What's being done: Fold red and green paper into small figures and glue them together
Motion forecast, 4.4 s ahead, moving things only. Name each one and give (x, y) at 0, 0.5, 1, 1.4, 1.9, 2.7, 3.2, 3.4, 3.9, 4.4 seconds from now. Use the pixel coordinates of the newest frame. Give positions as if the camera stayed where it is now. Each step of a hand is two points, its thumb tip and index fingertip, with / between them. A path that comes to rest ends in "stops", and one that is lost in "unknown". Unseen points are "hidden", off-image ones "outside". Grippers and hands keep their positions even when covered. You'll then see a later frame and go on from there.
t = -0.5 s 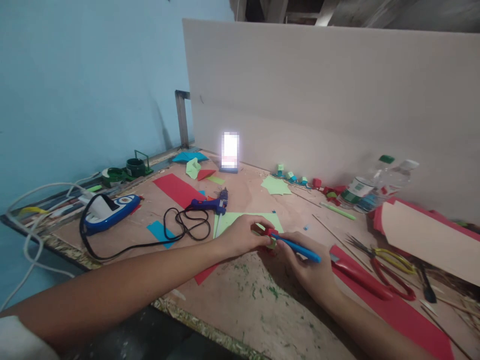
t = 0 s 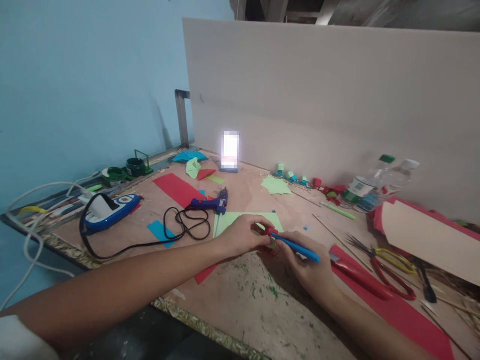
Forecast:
blue pen: (298, 249) (298, 248) (298, 249) (298, 250) (303, 249) (304, 248) (303, 247) (306, 249) (299, 248) (308, 248)
right hand: (279, 241)/(275, 240) (278, 240)/(275, 240) (278, 241)/(275, 240) (278, 241)/(275, 241) (283, 240)/(279, 242) (284, 238)/(280, 242) (284, 239)/(280, 243) (286, 239)/(282, 244) (279, 241)/(276, 243) (288, 237)/(285, 241)

